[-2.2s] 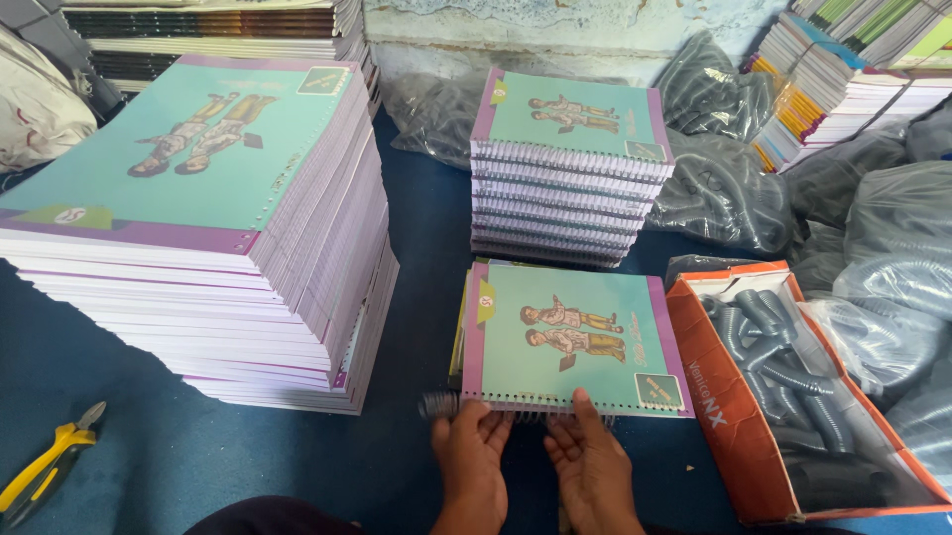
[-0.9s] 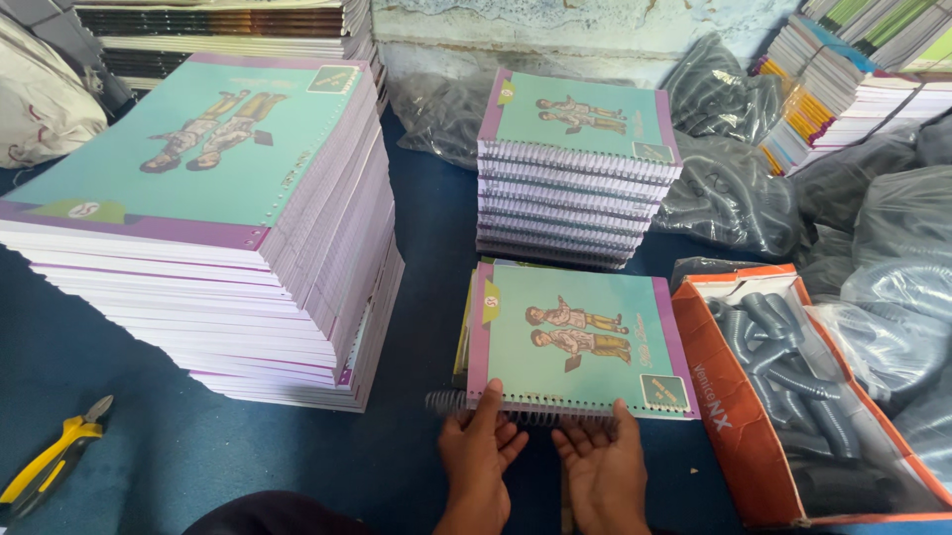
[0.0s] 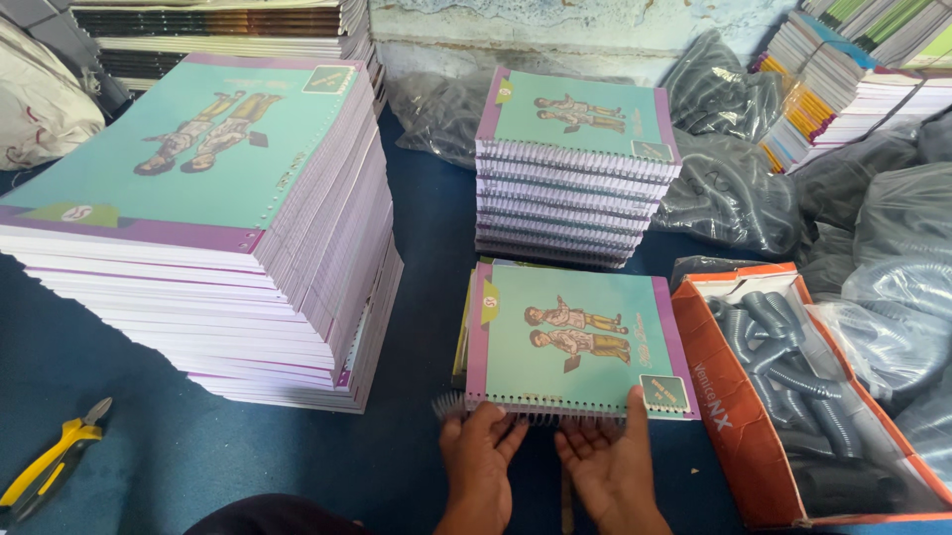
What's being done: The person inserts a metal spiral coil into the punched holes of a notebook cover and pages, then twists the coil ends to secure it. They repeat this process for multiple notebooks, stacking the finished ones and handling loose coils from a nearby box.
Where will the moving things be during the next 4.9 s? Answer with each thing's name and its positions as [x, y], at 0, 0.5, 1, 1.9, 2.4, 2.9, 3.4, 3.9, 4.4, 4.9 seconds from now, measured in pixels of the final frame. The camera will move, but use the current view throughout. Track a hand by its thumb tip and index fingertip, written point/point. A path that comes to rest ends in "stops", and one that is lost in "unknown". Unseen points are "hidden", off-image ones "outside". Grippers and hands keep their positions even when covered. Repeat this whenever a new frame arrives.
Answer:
left hand: [493, 399]/[484, 396] [483, 385]/[474, 394] [480, 391]/[472, 389] [473, 382]/[479, 391] [474, 386]/[479, 391] [476, 379]/[479, 394] [466, 378]/[469, 395] [473, 378]/[471, 395] [483, 383]/[469, 399] [474, 383]/[470, 394]
right hand: [638, 393]/[592, 410] [591, 412]/[585, 400] [585, 395]/[574, 405] [581, 402]/[571, 398] [619, 398]/[587, 411] [588, 409]/[580, 396] [582, 409]/[575, 399] [579, 412]/[575, 400] [592, 405]/[579, 399] [635, 404]/[594, 409]

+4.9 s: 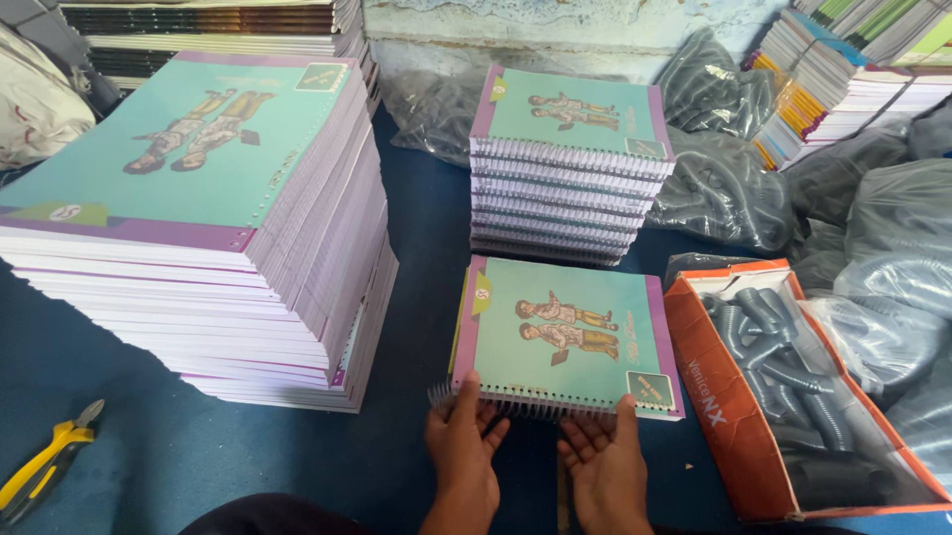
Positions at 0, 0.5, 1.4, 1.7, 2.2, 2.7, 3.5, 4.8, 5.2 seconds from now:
right hand: [632, 401]/[591, 406] [625, 388]/[589, 413] [598, 390]/[584, 404] [593, 402]/[587, 395] [599, 398]/[590, 398] [643, 394]/[610, 405] [626, 394]/[597, 403] [641, 399]/[613, 400] [651, 400]/[617, 402]

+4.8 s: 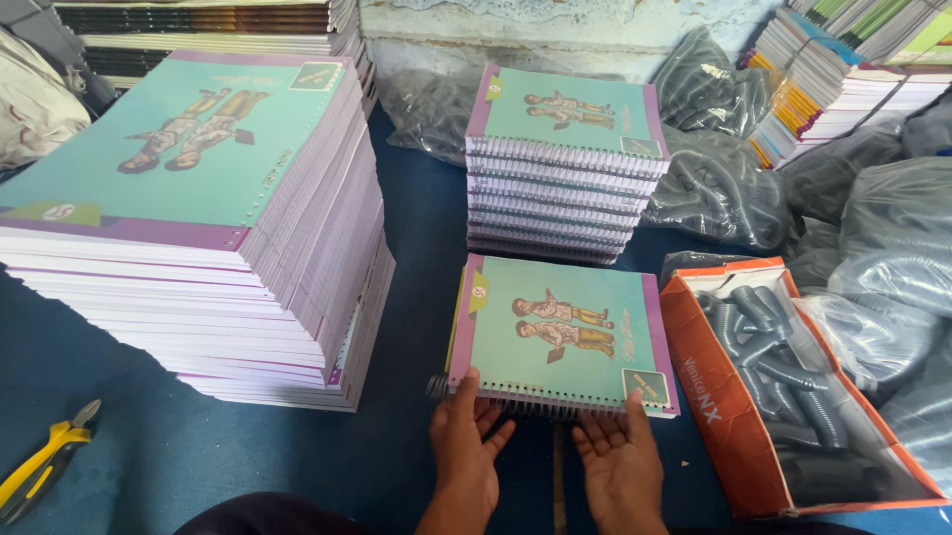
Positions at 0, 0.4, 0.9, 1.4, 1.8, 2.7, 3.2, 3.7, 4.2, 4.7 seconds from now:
left hand: [475, 375]/[474, 390] [478, 380]/[470, 386] [479, 377]/[470, 391] [480, 378]/[476, 391] [487, 378]/[479, 392] [490, 387]/[476, 379] [488, 382]/[476, 380] [497, 390]/[480, 382] [488, 389]/[471, 383] [480, 388]/[469, 380]
right hand: [639, 397]/[611, 398] [649, 397]/[615, 400] [623, 400]/[610, 396] [613, 406]/[610, 397] [628, 404]/[612, 399] [648, 388]/[612, 418] [659, 388]/[614, 409] [632, 389]/[614, 402] [617, 388]/[605, 400] [618, 391]/[606, 405]

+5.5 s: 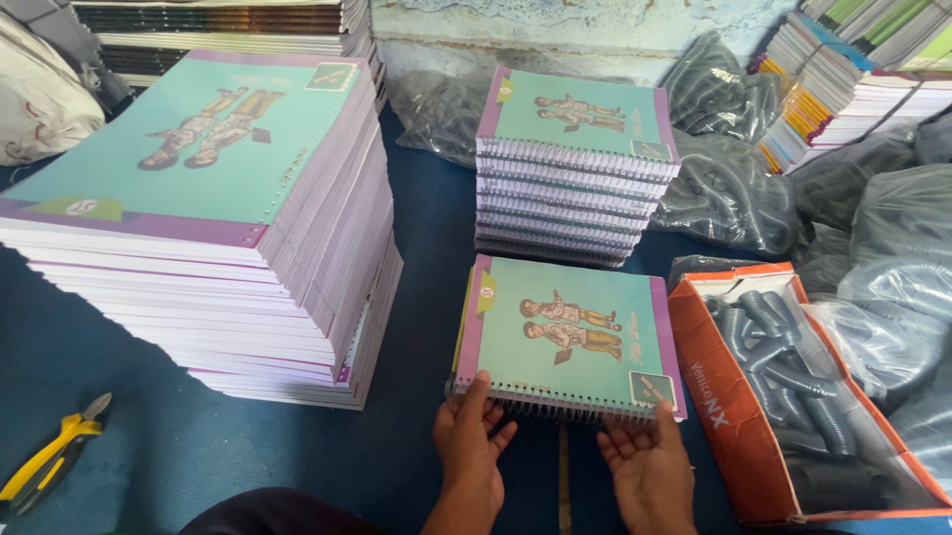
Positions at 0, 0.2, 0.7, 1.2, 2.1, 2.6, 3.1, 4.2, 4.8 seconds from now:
right hand: [670, 405]/[634, 403] [672, 395]/[624, 419] [645, 391]/[626, 412] [640, 393]/[624, 413] [646, 397]/[629, 408] [674, 390]/[633, 418] [646, 398]/[629, 408] [635, 409]/[630, 401] [649, 394]/[626, 407]

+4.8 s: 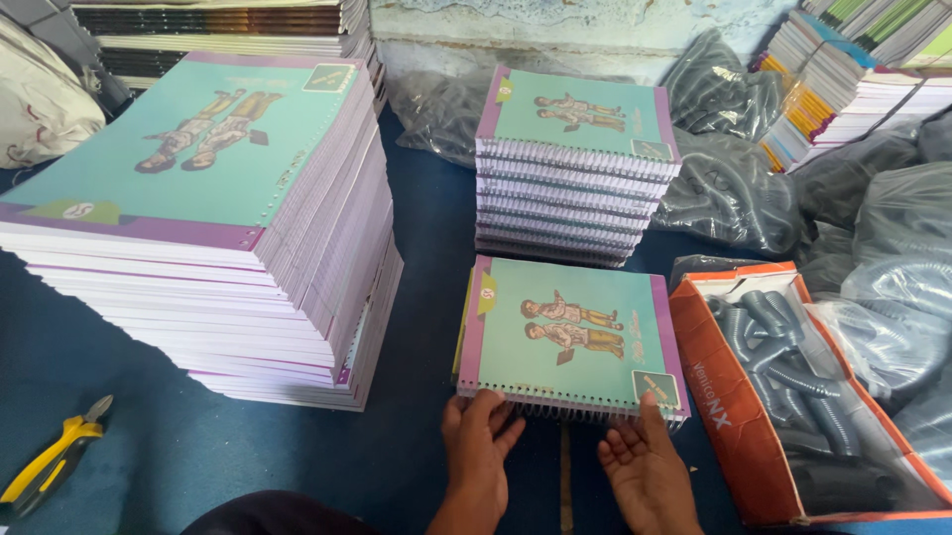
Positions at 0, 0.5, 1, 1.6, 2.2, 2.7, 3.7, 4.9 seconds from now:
teal and purple notebook: [571, 333] [572, 333] [570, 333] [570, 332] [572, 332] [567, 334] [580, 399] [551, 399]
spiral binding coil: [567, 406] [568, 406] [568, 406] [568, 405] [572, 404] [567, 407] [585, 339] [556, 352]
left hand: [492, 389]/[483, 386] [493, 382]/[485, 389] [481, 383]/[478, 382] [475, 380]/[491, 390] [494, 376]/[508, 405] [583, 445]/[571, 423] [585, 370]/[589, 340] [687, 391]/[683, 371]
right hand: [650, 396]/[626, 409] [687, 393]/[641, 425] [662, 398]/[641, 412] [679, 398]/[644, 406] [657, 398]/[639, 402] [687, 404]/[633, 409] [679, 404]/[698, 372] [686, 399]/[672, 384]

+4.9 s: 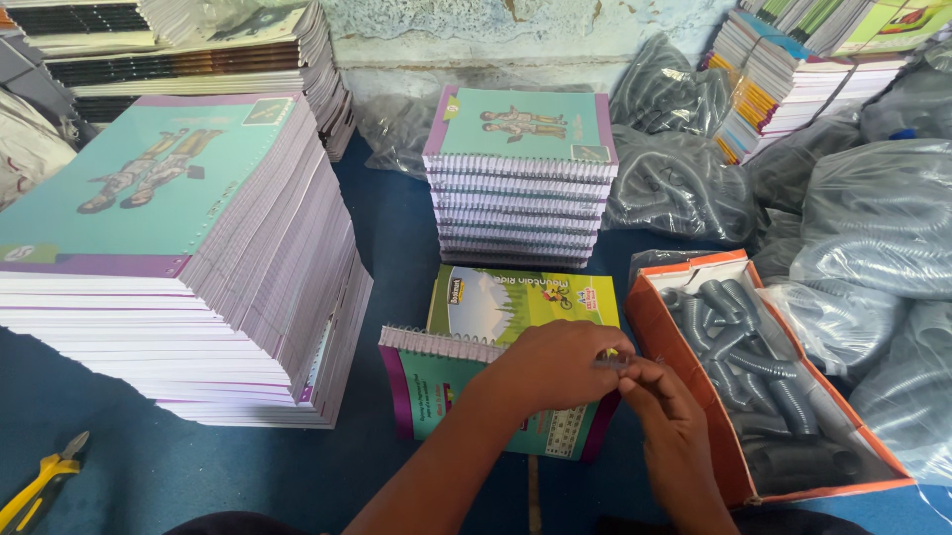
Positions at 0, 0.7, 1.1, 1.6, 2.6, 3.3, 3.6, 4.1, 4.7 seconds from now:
teal and purple notebook: [503, 394] [501, 393] [500, 392] [498, 397] [498, 393] [497, 400] [500, 394] [493, 401] [448, 416]
spiral binding coil: [506, 349] [503, 350] [503, 349] [503, 355] [504, 350] [503, 358] [505, 354] [495, 371] [465, 416]
left hand: [622, 376]/[623, 358] [620, 372]/[613, 355] [616, 382]/[619, 364] [618, 392]/[627, 356] [611, 384]/[614, 354] [591, 396]/[605, 314] [548, 360]/[548, 326] [503, 337]/[415, 346] [479, 364]/[429, 332]
right hand: [630, 385]/[618, 372] [630, 375]/[621, 383] [638, 364]/[631, 371] [654, 359]/[643, 364] [643, 364]/[626, 356] [595, 405]/[624, 337] [607, 402]/[606, 375] [589, 444]/[593, 413] [558, 499]/[547, 448]

